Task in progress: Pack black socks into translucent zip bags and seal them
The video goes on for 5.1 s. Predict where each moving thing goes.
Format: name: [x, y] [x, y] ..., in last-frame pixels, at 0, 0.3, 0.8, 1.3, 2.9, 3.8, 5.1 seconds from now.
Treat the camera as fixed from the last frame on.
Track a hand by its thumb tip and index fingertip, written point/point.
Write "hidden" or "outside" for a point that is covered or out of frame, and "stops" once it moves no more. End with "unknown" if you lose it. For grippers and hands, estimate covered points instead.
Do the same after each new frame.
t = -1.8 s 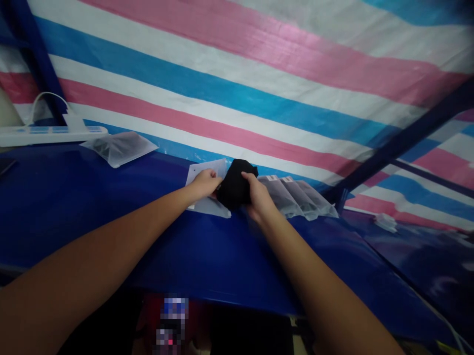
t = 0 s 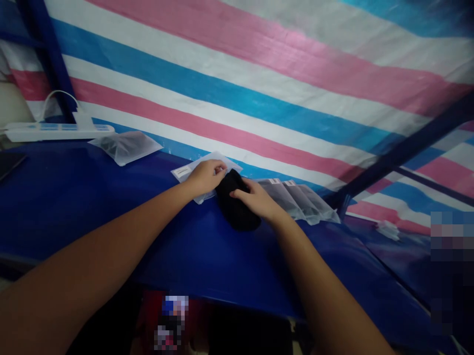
folded black socks: [237, 201] [238, 201] [241, 191] [248, 188] [244, 184] [230, 189] hidden
translucent zip bag: [207, 176] [215, 171] [228, 177] [232, 179] [239, 184] [228, 184] [232, 181]
left hand: [225, 172]/[227, 172] [233, 176]/[237, 174] [223, 194]/[218, 196] [240, 200]/[234, 203] [241, 200]/[236, 203] [215, 180]/[217, 179] [228, 181]/[230, 181]
right hand: [232, 194]/[229, 187] [234, 189]/[231, 185] [243, 182]/[245, 182] [250, 182]/[254, 181] [237, 180]/[238, 180] [224, 196]/[228, 178] [235, 182]/[230, 183]

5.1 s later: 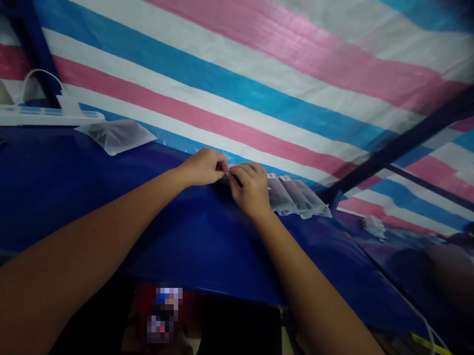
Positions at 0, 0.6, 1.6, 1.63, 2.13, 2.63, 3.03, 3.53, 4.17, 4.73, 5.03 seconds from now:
folded black socks: hidden [220, 169] [211, 167] [211, 166] [216, 167] [243, 172] [229, 179] [245, 183] [246, 181] [246, 183] [244, 186]
translucent zip bag: [228, 174] [220, 167] [212, 165] [212, 164] [219, 165] [243, 170] [228, 179] [245, 183] [247, 182] [247, 184] [246, 187]
left hand: [224, 174]/[226, 174] [206, 151]/[204, 150] [192, 148]/[193, 146] [192, 148]/[192, 145] [192, 151]/[186, 147] [200, 162]/[198, 164] [203, 166]/[201, 167] [203, 170]/[202, 172] stops
right hand: [231, 175]/[225, 176] [245, 173]/[242, 173] [239, 171]/[240, 174] [238, 171]/[239, 174] [248, 165]/[251, 171] [281, 160]/[282, 164] [218, 190]/[218, 193] [230, 196]/[231, 195] [239, 186]/[239, 183] [240, 187]/[244, 185] [242, 184]/[251, 177]

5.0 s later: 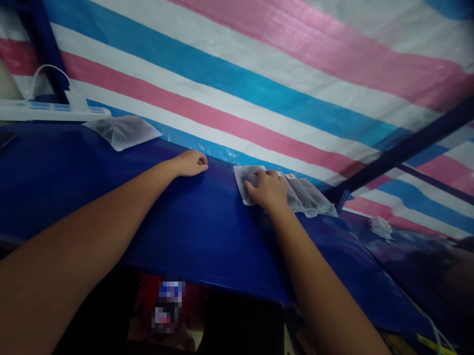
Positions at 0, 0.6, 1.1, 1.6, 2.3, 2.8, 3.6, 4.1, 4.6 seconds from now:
right hand: [248, 181]/[256, 174] [251, 183]/[263, 174] [252, 181]/[268, 174] [254, 175]/[263, 166] [234, 184]/[231, 179] [230, 190]/[226, 189] stops

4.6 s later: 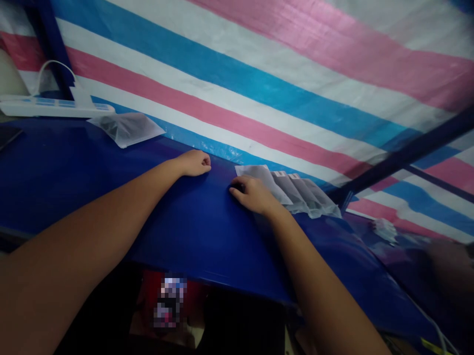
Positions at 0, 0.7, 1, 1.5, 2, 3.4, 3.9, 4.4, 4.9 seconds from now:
left hand: [210, 170]/[209, 170] [210, 170]/[209, 170] [210, 170]/[209, 170] [210, 170]/[209, 170] [210, 170]/[209, 170] [210, 170]/[209, 170] [210, 170]/[209, 170] [211, 170]/[210, 170] [156, 130]/[139, 116]

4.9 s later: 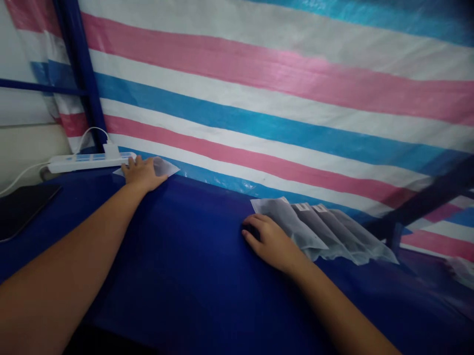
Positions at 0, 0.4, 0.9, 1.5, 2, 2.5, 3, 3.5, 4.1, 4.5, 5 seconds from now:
translucent zip bag: [150, 170] [175, 180] [233, 216] [240, 226] [230, 212] [220, 209] [236, 209] [237, 203] [237, 204] [236, 207] [240, 212]
folded black socks: [150, 169] [175, 179] [232, 217] [240, 227] [237, 218] [237, 215] [237, 213] [235, 205] [236, 208] [236, 210] [240, 213]
left hand: [172, 173]/[157, 162] [188, 190]/[177, 172] [241, 213]/[227, 197] [242, 208]/[251, 186] [235, 206]/[235, 207] [249, 218]/[251, 217] [230, 195]/[229, 195] [210, 180]/[211, 178] [218, 188]/[223, 182] [220, 196]/[218, 195] [229, 208]/[228, 210]
right hand: [246, 231]/[240, 226] [242, 233]/[235, 227] [244, 220]/[248, 215] [259, 215]/[250, 211] [258, 215]/[253, 212] [251, 219]/[251, 218] [264, 209]/[267, 211] [270, 207]/[274, 208] [269, 209]/[271, 207] [266, 211]/[266, 205] [259, 216]/[263, 206]

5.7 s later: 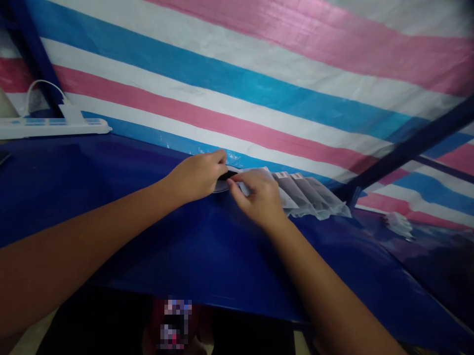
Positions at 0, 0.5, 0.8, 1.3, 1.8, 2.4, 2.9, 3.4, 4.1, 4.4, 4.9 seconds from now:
translucent zip bag: [224, 180] [218, 182] [216, 187] [218, 186] [226, 176] [226, 182] [230, 190] [225, 193] [225, 192] [217, 172] [194, 167]
folded black socks: [226, 177] [218, 184] [214, 187] [214, 186] [223, 176] [223, 184] [228, 191] [222, 194] [224, 192] [246, 175] [270, 165]
left hand: [216, 172]/[221, 177] [214, 158]/[213, 150] [215, 173]/[210, 179] [222, 172]/[223, 182] [222, 163]/[225, 166] [225, 164]/[227, 169] [232, 173]/[231, 183] [229, 165]/[227, 164] [217, 159]/[213, 166] [198, 149]/[195, 155] [178, 145]/[179, 149]
right hand: [233, 184]/[228, 183] [220, 193]/[217, 178] [224, 193]/[217, 180] [225, 194]/[215, 174] [238, 174]/[241, 160] [237, 169]/[230, 165] [236, 172]/[230, 167] [229, 174]/[223, 166] [229, 178]/[225, 173] [253, 167]/[252, 168] [278, 159]/[284, 159]

